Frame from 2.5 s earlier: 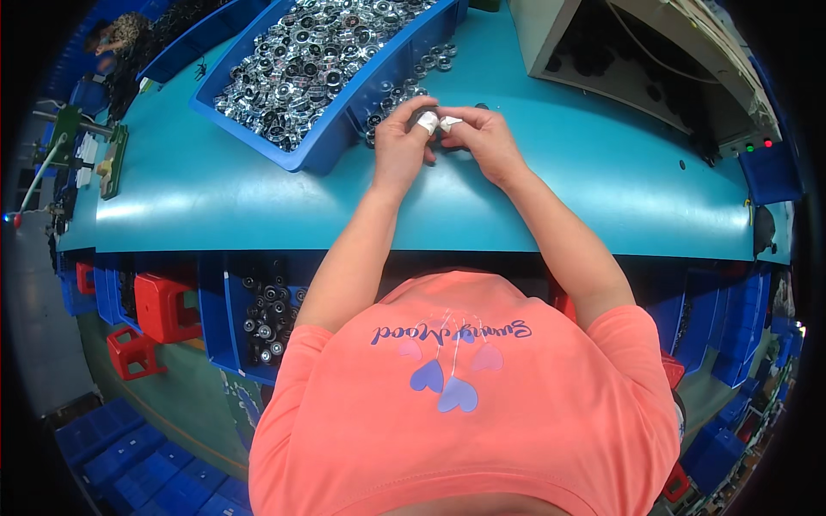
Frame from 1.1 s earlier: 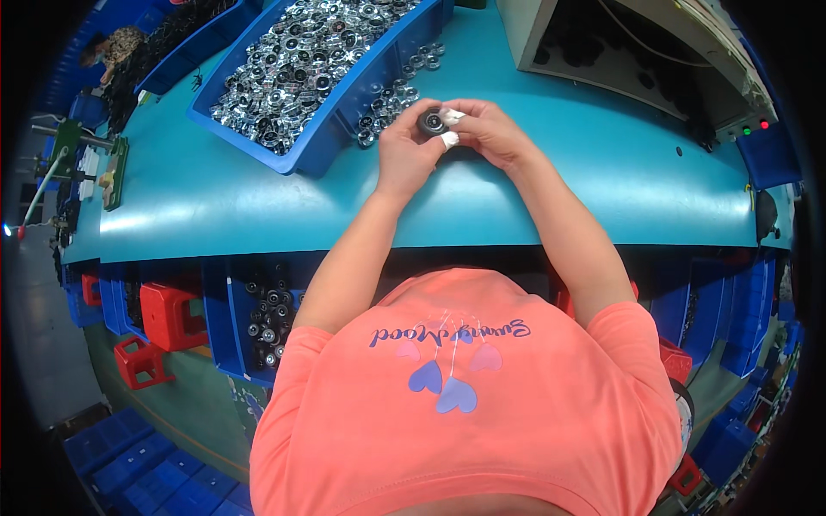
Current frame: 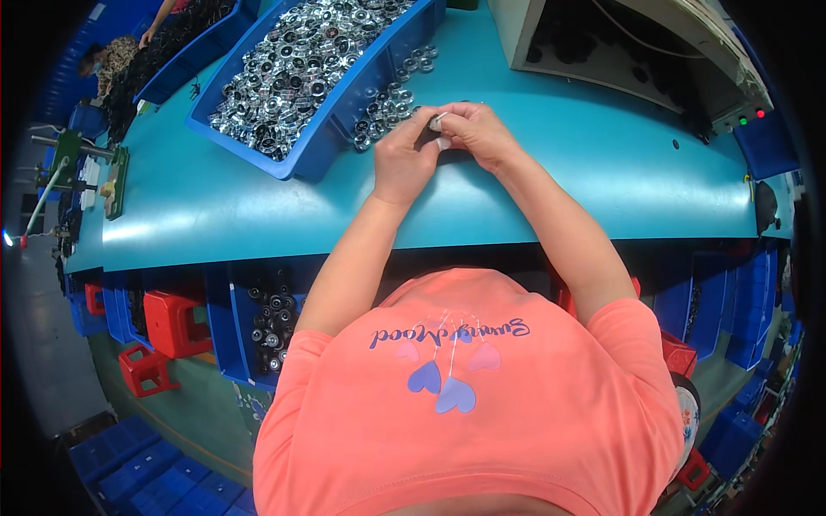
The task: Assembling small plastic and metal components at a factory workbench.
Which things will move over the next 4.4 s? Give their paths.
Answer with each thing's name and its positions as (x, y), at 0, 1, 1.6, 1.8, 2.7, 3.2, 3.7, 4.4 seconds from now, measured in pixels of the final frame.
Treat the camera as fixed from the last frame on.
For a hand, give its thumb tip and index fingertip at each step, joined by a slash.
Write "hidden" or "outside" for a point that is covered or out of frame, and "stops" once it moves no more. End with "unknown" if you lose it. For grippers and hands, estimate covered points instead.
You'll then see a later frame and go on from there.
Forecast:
left hand: (443, 140)/(439, 110) (434, 133)/(434, 106) (436, 137)/(431, 105) (438, 138)/(433, 106) (435, 133)/(430, 103) (430, 125)/(429, 101) (409, 121)/(422, 107) (409, 119)/(420, 112)

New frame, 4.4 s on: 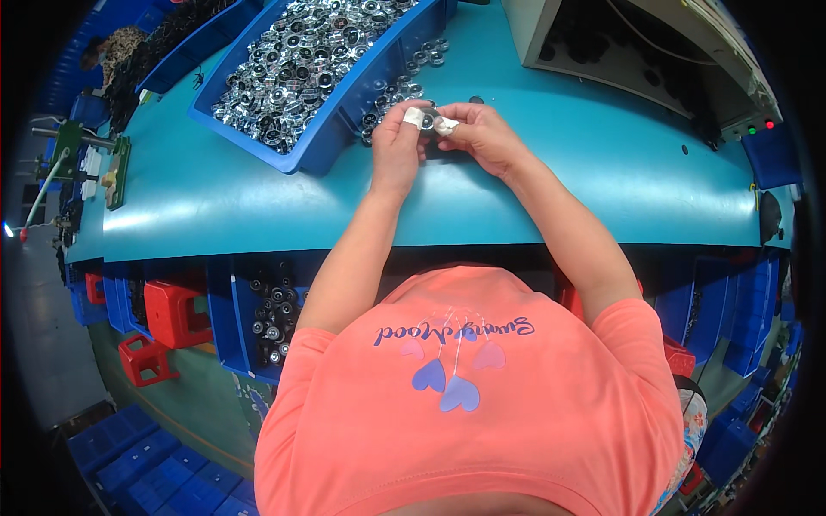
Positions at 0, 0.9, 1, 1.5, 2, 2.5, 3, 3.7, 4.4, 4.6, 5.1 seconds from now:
black rubber tire: hidden hidden hidden hidden hidden hidden (584, 73) (442, 128) (434, 123) (422, 121) (420, 120)
left hand: (418, 113)/(429, 107) (434, 135)/(425, 105) (435, 136)/(427, 105) (439, 136)/(434, 105) (436, 122)/(437, 99) (286, 319)/(281, 304) (423, 216)/(427, 192) (418, 120)/(449, 102) (405, 123)/(432, 104) (399, 119)/(421, 112) (397, 121)/(419, 113)
right hand: (437, 124)/(428, 121) (444, 125)/(430, 114) (443, 124)/(431, 115) (445, 109)/(435, 115) (454, 100)/(444, 112) (592, 74)/(595, 70) (569, 77)/(572, 64) (448, 115)/(435, 91) (447, 98)/(445, 82) (460, 91)/(456, 87) (465, 104)/(456, 103)

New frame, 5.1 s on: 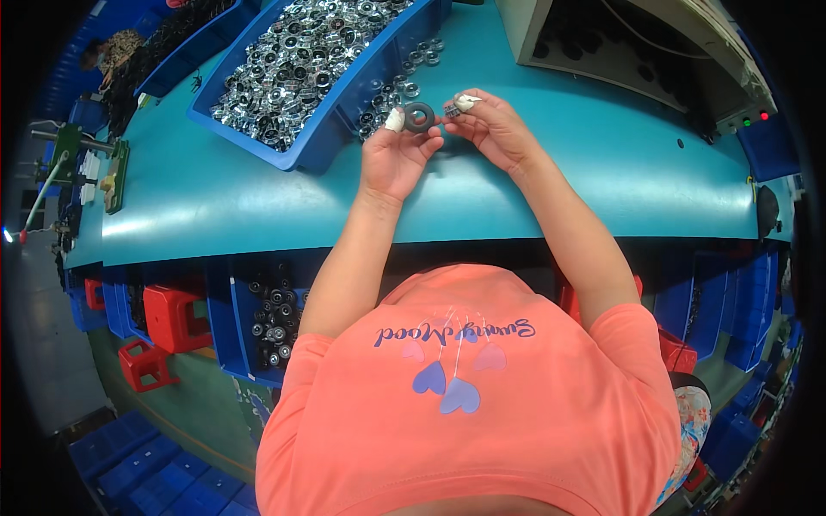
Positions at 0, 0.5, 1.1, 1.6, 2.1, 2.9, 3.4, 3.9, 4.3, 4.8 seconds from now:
black rubber tire: (417, 117) (420, 119) (428, 121) (428, 117) (425, 121) (418, 138) (422, 171) (445, 158) (465, 144) (452, 135)
chrome wheel hub: (453, 110) (450, 111) (434, 122) (432, 121) (425, 124) (420, 142) (422, 175) (447, 161) (465, 147) (451, 136)
left hand: (394, 118)/(415, 110) (396, 115)/(416, 111) (416, 118)/(428, 108) (431, 118)/(431, 106) (429, 121)/(426, 105) (423, 142)/(427, 121) (426, 175)/(428, 156) (441, 168)/(445, 142) (460, 174)/(461, 130) (449, 153)/(446, 117)
right hand: (461, 100)/(452, 100) (457, 106)/(449, 96) (447, 125)/(438, 109) (447, 128)/(438, 114) (441, 127)/(430, 115) (432, 153)/(423, 124) (429, 192)/(431, 160) (454, 171)/(448, 147) (462, 150)/(461, 134) (449, 134)/(452, 121)

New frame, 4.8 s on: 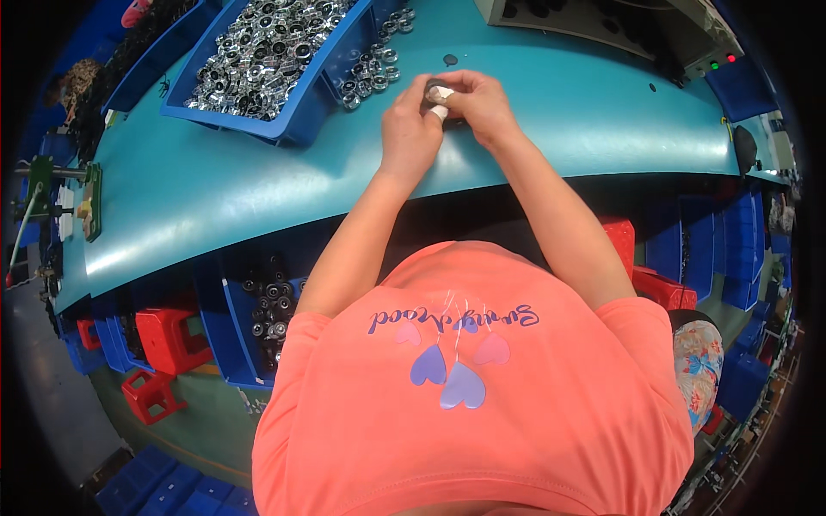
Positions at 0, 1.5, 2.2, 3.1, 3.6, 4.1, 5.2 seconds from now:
black rubber tire: (436, 93) (419, 94) hidden hidden hidden hidden hidden
black rubber tire: hidden hidden (516, 12) (368, 132) (376, 132) (377, 128) (385, 124)
chrome wheel hub: hidden hidden hidden hidden (400, 83) (413, 75) (414, 114)
left hand: (436, 110)/(429, 76) (438, 111)/(418, 83) (270, 279)/(244, 266) (345, 134)/(369, 112) (351, 134)/(377, 110) (362, 131)/(375, 108) (369, 126)/(386, 113)
right hand: (433, 92)/(434, 81) (451, 84)/(441, 80) (512, 21)/(518, 8) (401, 84)/(392, 61) (398, 89)/(390, 79) (410, 84)/(400, 70) (413, 129)/(408, 106)

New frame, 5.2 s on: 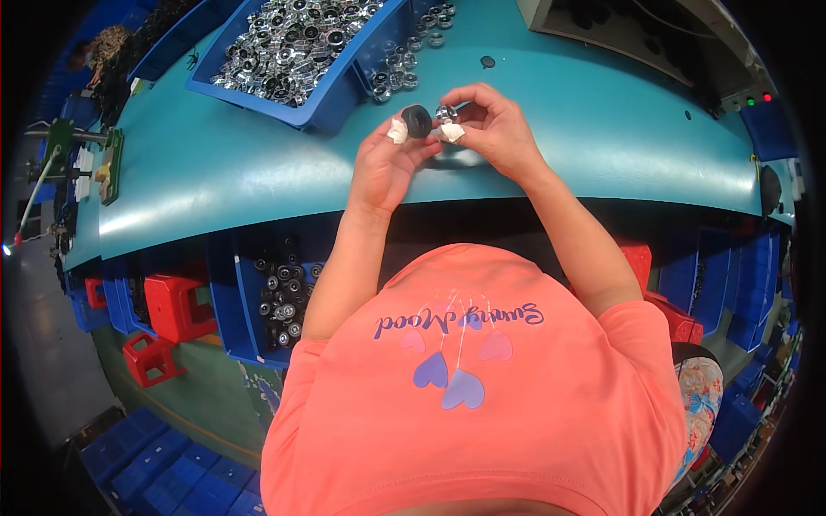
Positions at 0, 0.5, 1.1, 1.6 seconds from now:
chrome wheel hub: (447, 115) (431, 127) (413, 136) (413, 129)
right hand: (444, 130)/(442, 105) (432, 141)/(428, 115) (430, 147)/(421, 118) (426, 142)/(420, 123)

